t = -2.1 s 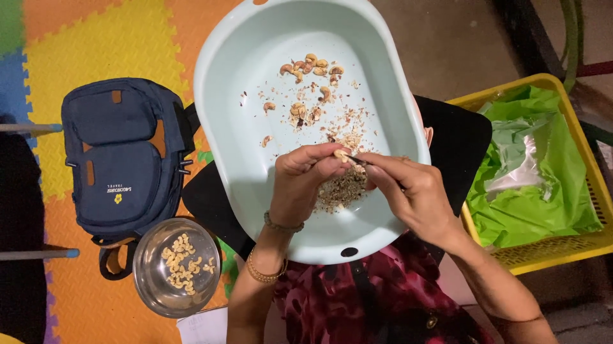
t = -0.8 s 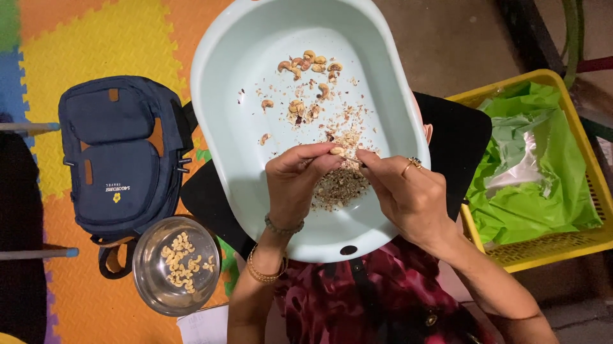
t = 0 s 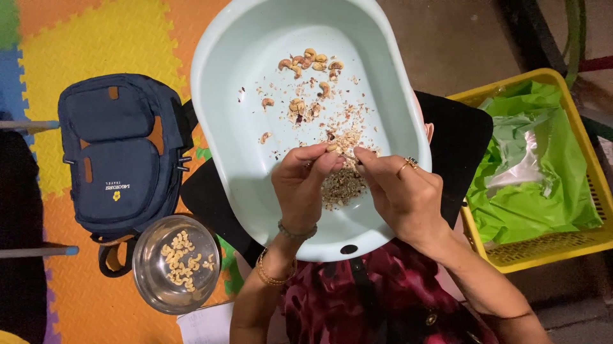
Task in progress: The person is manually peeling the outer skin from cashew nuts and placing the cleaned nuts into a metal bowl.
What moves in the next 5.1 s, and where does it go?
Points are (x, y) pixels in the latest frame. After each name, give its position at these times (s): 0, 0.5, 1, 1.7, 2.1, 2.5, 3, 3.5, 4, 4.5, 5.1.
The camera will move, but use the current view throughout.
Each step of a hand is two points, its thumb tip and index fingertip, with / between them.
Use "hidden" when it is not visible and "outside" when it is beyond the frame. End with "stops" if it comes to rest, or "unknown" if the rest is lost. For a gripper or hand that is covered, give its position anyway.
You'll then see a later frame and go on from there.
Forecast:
small peeling knife: (356, 161) (358, 160) (357, 161) (365, 157) (365, 157) (362, 156) (361, 157) (365, 161) (354, 161) (363, 154) (370, 169)
cashew nut: (334, 149) (336, 149) (334, 149) (335, 153) (339, 158) (341, 157) (341, 156) (340, 154) (341, 158) (337, 155) (343, 173)
left hand: (329, 159)/(327, 149) (328, 155)/(328, 145) (328, 156)/(327, 144) (327, 157)/(329, 145) (330, 164)/(335, 147) (333, 162)/(337, 145) (333, 162)/(339, 146) (331, 163)/(335, 148) (338, 165)/(337, 152) (336, 166)/(334, 155) (332, 170)/(340, 159)
right hand: (362, 161)/(358, 165) (364, 164)/(357, 155) (365, 161)/(358, 161) (371, 163)/(361, 150) (373, 163)/(363, 150) (370, 163)/(362, 149) (370, 163)/(358, 152) (371, 167)/(363, 154) (357, 163)/(356, 160) (369, 154)/(363, 156) (352, 175)/(342, 163)

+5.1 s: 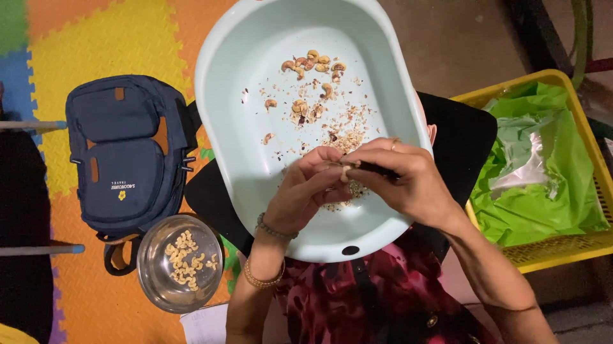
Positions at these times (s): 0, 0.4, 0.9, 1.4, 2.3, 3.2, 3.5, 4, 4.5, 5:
small peeling knife: (372, 168) (372, 158) (374, 166) (357, 170) (375, 144) (366, 158) (370, 153) (365, 130) (362, 136) (364, 142)
cashew nut: (345, 173) (344, 165) (339, 165) (335, 161) (177, 234) hidden hidden hidden hidden hidden
cashew nut: hidden hidden hidden hidden hidden hidden (307, 73) (333, 130) (340, 142) (339, 149)
left hand: (334, 170)/(342, 159) (338, 170)/(345, 155) (328, 161)/(333, 151) (338, 175)/(330, 151) (180, 244)/(168, 237) (305, 81)/(308, 66) (306, 76)/(312, 67) (321, 135)/(332, 124) (331, 146)/(340, 137) (328, 147)/(335, 136)
right hand: (354, 174)/(344, 163) (354, 170)/(356, 177) (346, 172)/(347, 152) (362, 174)/(355, 157) (380, 153)/(377, 138) (374, 167)/(372, 153) (378, 164)/(375, 150) (350, 141)/(350, 120) (350, 141)/(351, 137) (345, 153)/(345, 151)

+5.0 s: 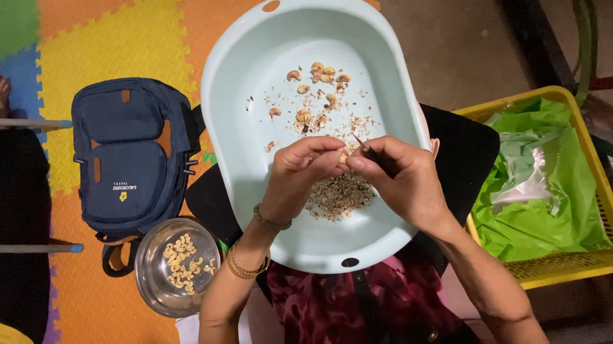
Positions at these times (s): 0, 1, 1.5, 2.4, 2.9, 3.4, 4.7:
small peeling knife: (370, 152) (383, 162) (393, 155) (389, 143) (377, 161) (373, 164) (357, 149)
cashew nut: hidden hidden hidden (365, 151) (359, 151) (357, 150) (334, 171)
left hand: (334, 155)/(340, 145) (329, 140)/(339, 134) (325, 73)/(328, 66) (362, 162)/(368, 140) (354, 163)/(359, 142) (351, 164)/(349, 142) (334, 182)/(333, 165)
right hand: (350, 162)/(351, 159) (381, 168)/(374, 159) (392, 162)/(393, 151) (375, 152)/(371, 145) (384, 167)/(372, 154) (379, 170)/(367, 158) (368, 154)/(360, 148)

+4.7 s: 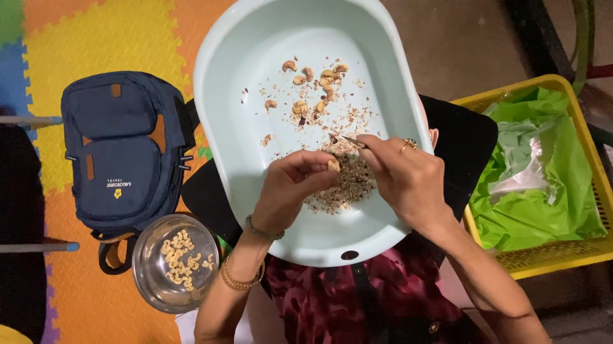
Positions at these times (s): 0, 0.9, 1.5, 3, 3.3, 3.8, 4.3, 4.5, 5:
small peeling knife: (357, 143) (377, 162) (357, 163) (355, 162) (354, 164) (350, 164) (377, 164) (378, 165) (387, 160)
cashew nut: (333, 166) (348, 162) (343, 153) (333, 156) (335, 156) (335, 163) (348, 166) (349, 165) (357, 160)
left hand: (333, 178)/(332, 160) (341, 175)/(344, 156) (340, 168)/(340, 146) (326, 165)/(329, 149) (326, 165)/(328, 152) (325, 168)/(330, 157) (335, 168)/(344, 160) (337, 167)/(345, 157) (348, 165)/(352, 154)
right hand: (368, 148)/(360, 143) (358, 166)/(353, 157) (358, 165)/(353, 156) (364, 168)/(351, 154) (361, 168)/(348, 160) (350, 164)/(344, 160) (361, 170)/(355, 151) (361, 172)/(356, 156) (363, 168)/(363, 157)

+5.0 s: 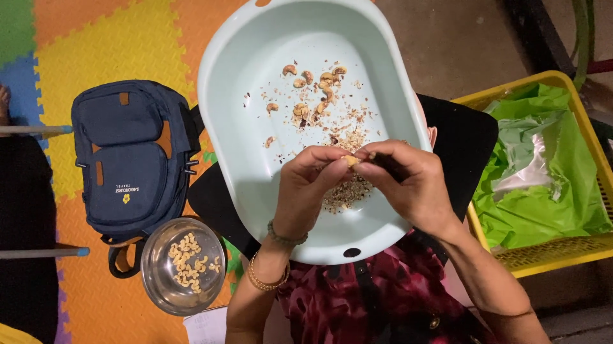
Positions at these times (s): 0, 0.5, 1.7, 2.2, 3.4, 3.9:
small peeling knife: (379, 160) (384, 158) (363, 158) (357, 163) (350, 167) (354, 154)
cashew nut: (351, 161) (347, 155) (343, 158) (339, 154) (332, 159) (333, 167)
left hand: (342, 165)/(346, 154) (340, 163)/(343, 145) (340, 168)/(341, 147) (337, 167)/(334, 151) (332, 170)/(318, 153) (334, 179)/(315, 164)
right hand: (356, 168)/(356, 157) (364, 161)/(360, 153) (366, 158)/(355, 150) (366, 165)/(356, 160) (357, 169)/(350, 164) (357, 157)/(348, 153)

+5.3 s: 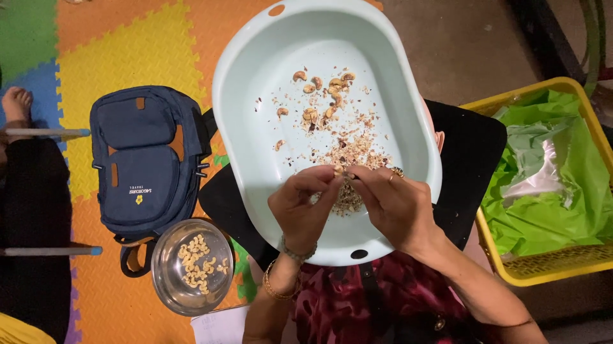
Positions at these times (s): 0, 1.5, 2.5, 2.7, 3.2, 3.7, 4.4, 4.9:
small peeling knife: (351, 176) (366, 171) (352, 185) (352, 183) (362, 180) stops
left hand: (344, 183)/(327, 190) (342, 182)/(333, 170) (337, 189)/(323, 178) (338, 186)/(324, 176) (340, 184)/(329, 168) (336, 180)/(324, 167) (350, 185)/(343, 169) (351, 185)/(342, 172)
right hand: (354, 178)/(349, 170) (369, 175)/(360, 166) (356, 189)/(351, 179) (357, 187)/(352, 178) (372, 183)/(364, 177) (369, 181)/(364, 177) (373, 186)/(357, 182) (369, 186)/(357, 191)

